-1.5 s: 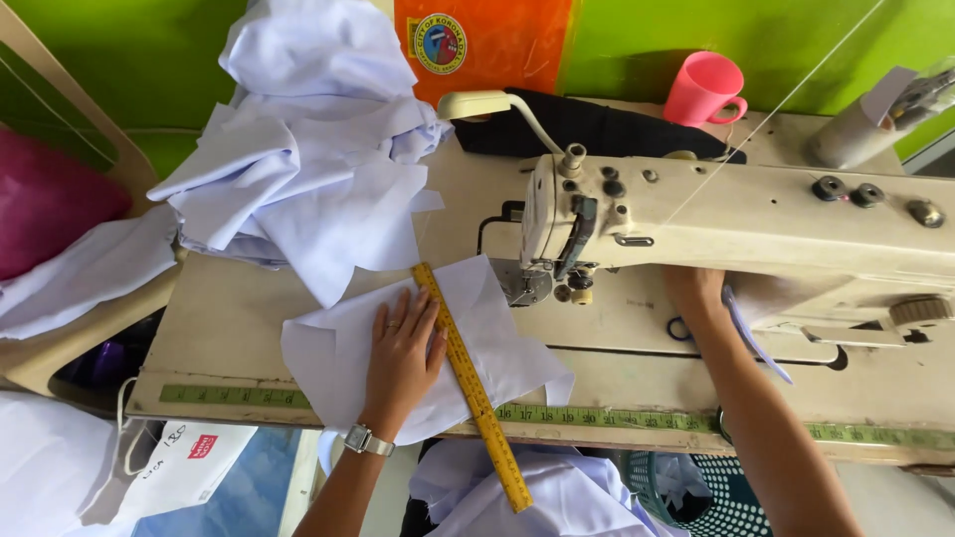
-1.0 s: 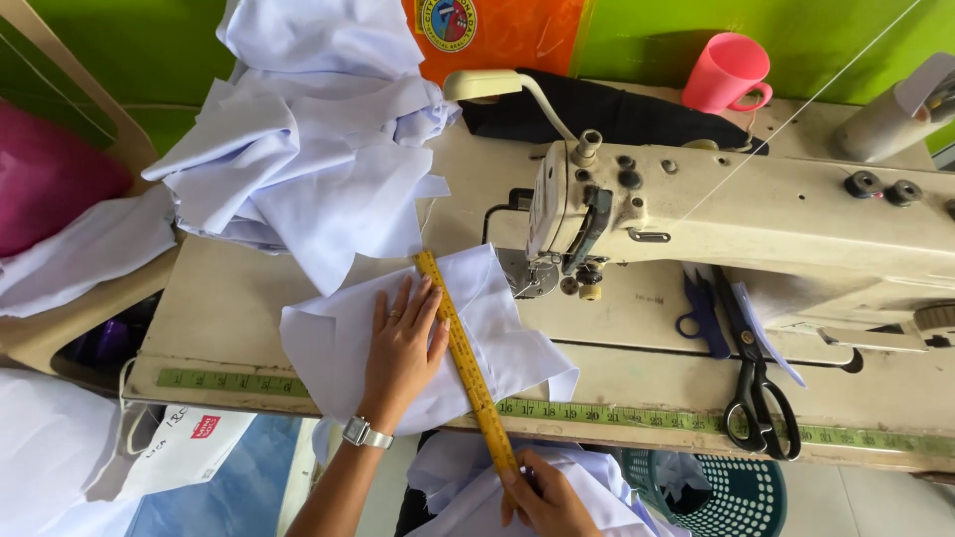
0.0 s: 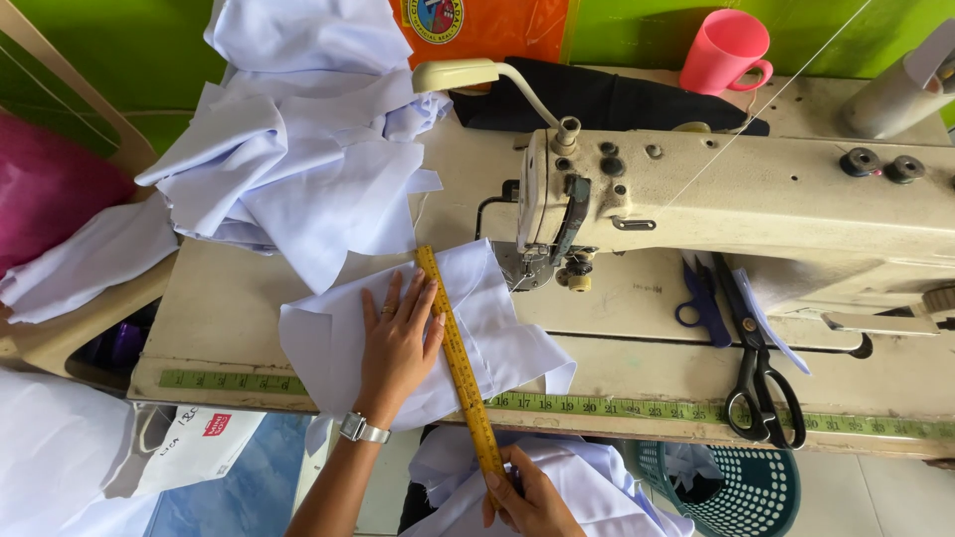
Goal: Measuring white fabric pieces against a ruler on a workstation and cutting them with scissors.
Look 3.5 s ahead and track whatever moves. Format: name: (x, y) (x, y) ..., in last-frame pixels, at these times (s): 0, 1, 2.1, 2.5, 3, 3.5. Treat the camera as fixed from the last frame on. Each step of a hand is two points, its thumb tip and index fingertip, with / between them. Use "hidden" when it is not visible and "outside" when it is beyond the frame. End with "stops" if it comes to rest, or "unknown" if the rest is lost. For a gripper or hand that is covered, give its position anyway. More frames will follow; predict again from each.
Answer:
yellow ruler: (463, 373) (460, 382) (453, 381) (456, 387) (617, 458) (671, 358)
dark marking pen: hidden (484, 322) (461, 381) (499, 444) outside (678, 299)
left hand: (439, 317)/(433, 283) (450, 342)/(432, 288) (456, 345)/(426, 285) (453, 342)/(428, 286) stops
right hand: (488, 472)/(483, 475) (482, 317)/(478, 313) (484, 399)/(476, 394) (501, 453)/(511, 436) (661, 532)/(669, 527) (673, 315)/(679, 302)

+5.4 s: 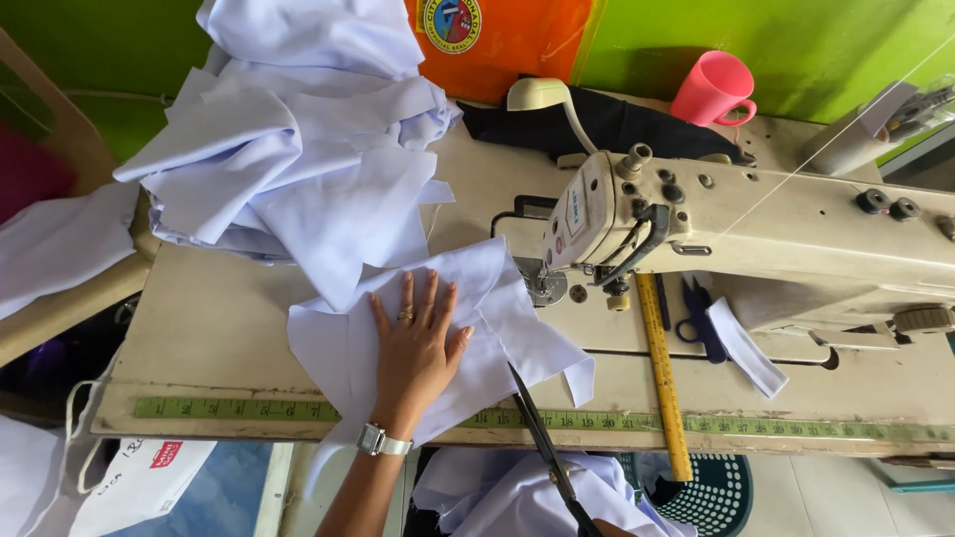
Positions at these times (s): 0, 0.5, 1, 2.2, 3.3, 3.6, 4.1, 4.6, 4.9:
large black tailor scissors: hidden hidden hidden (528, 404) (513, 370) (509, 360) (633, 442) (712, 354) (719, 361)
white fabric piece: (422, 343) (426, 340) (430, 345) (431, 349) (428, 348) (428, 346) (419, 355) (428, 360) (429, 363)
left hand: (470, 330)/(454, 286) (472, 330)/(456, 286) (468, 329)/(451, 287) (471, 330)/(452, 287) (469, 328)/(450, 287) (470, 329)/(451, 285) (477, 331)/(461, 287) (483, 337)/(470, 292) (482, 342)/(471, 297)

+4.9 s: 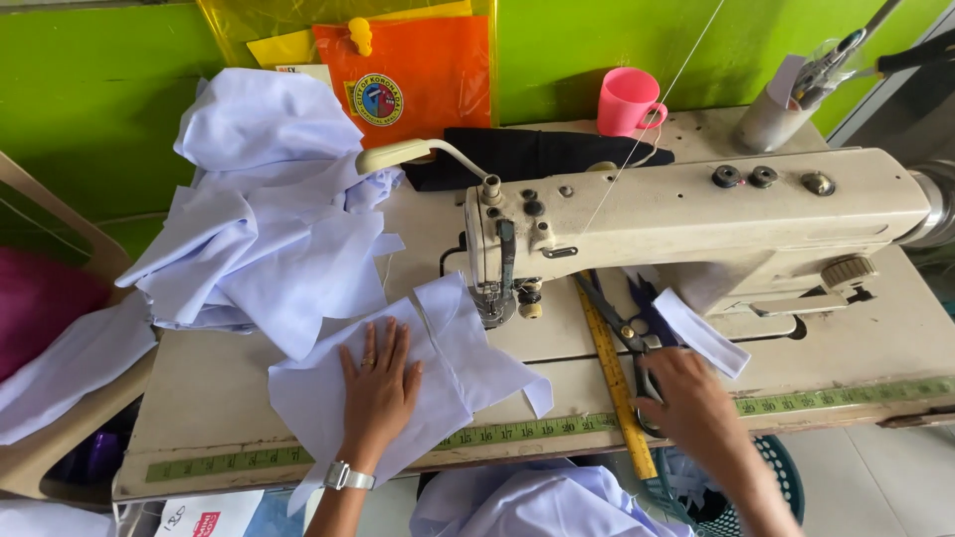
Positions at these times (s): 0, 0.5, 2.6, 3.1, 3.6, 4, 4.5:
white fabric piece: (370, 391) (367, 394) (415, 395) (408, 385) (371, 409) (414, 367) (408, 363)
white fabric offcut: (480, 355) (459, 319) hidden hidden hidden hidden hidden
left hand: (418, 365)/(404, 327) (420, 371)/(406, 330) (411, 385)/(419, 345) (407, 363)/(407, 325) (369, 418)/(359, 375) (424, 365)/(396, 334) (411, 370)/(392, 334)
right hand: (627, 408)/(632, 366) (471, 355)/(443, 340) unknown

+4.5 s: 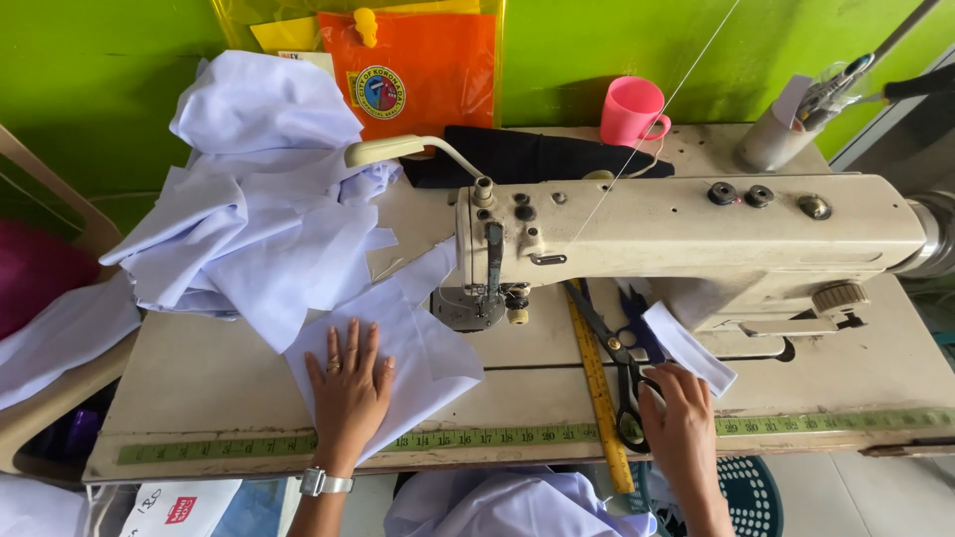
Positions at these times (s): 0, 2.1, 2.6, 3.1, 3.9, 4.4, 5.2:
yellow ruler: (597, 382) (477, 445) (454, 404) (436, 416) (432, 404) stops
large black tailor scissors: (625, 362) (637, 341) stops
white fabric piece: (388, 355) (364, 353) (378, 353) (385, 365) stops
left hand: (390, 362)/(374, 324) (433, 404)/(394, 343) (378, 350)/(363, 322) (372, 367)/(373, 331) (392, 356)/(387, 324) stops
right hand: (645, 390)/(648, 371) (510, 515)/(506, 517) (497, 499)/(489, 504) (480, 504)/(476, 509) (476, 491)/(474, 499) stops

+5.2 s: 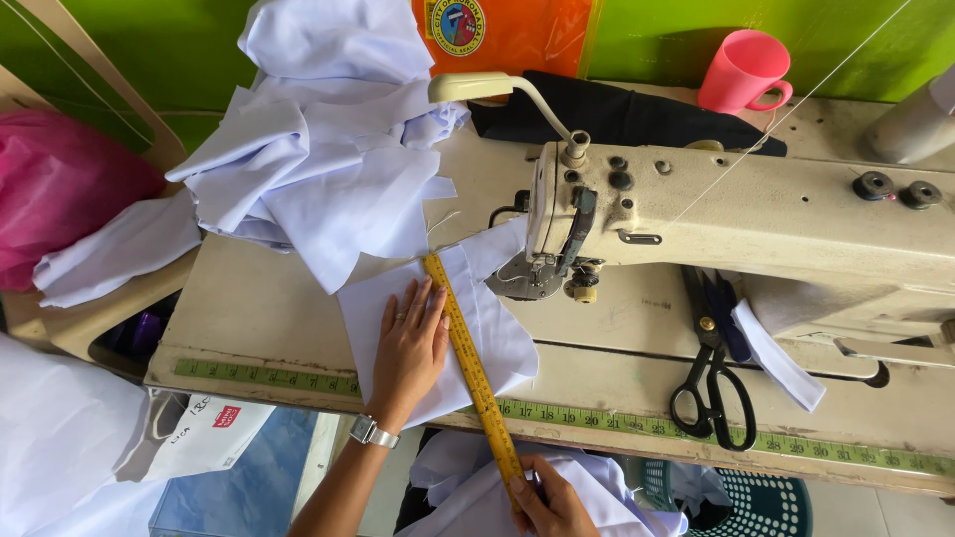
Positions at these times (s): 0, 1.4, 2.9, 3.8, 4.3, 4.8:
dark marking pen: hidden hidden (522, 333) (452, 269) (446, 268) (443, 269)
left hand: (443, 322)/(442, 288) (444, 322)/(441, 289) (463, 358)/(440, 294) stops
right hand: (511, 475)/(505, 481) (512, 475)/(505, 478) (506, 326)/(499, 337) (457, 272)/(459, 269) (453, 271)/(449, 268) (450, 273)/(448, 270)

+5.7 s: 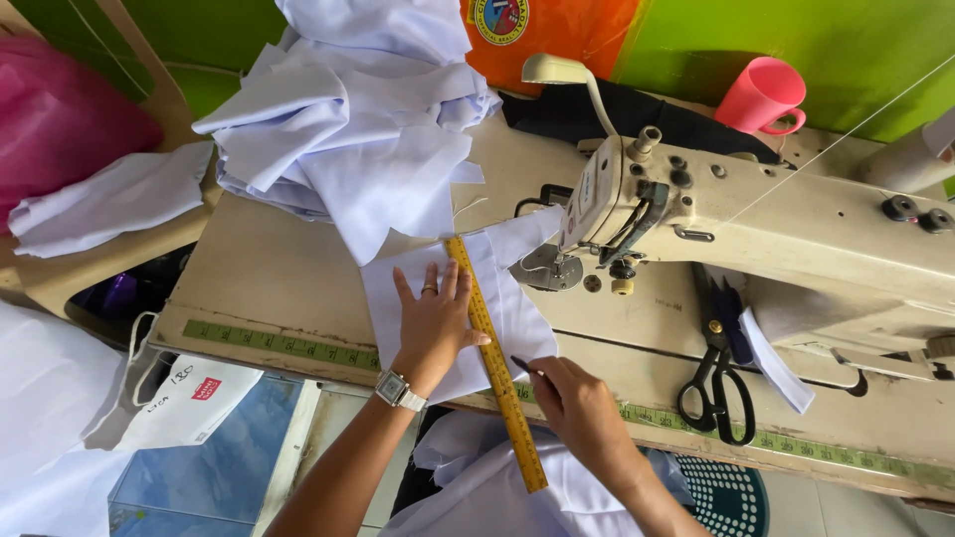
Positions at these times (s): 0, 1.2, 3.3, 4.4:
yellow ruler: (495, 362) (563, 407) (652, 353) (652, 353)
large black tailor scissors: (716, 348) (716, 348) (586, 447) (582, 437)
dark marking pen: (528, 370) (636, 503) (687, 293) (687, 293)
white fabric piece: (455, 313) (458, 313) (461, 304) (467, 296)
left hand: (489, 341)/(464, 270) (488, 335)/(469, 273) (487, 310)/(463, 270) (489, 308)/(466, 267)
right hand: (535, 380)/(530, 372) (619, 514)/(624, 517) (600, 497)/(595, 510) (585, 493)/(590, 503)

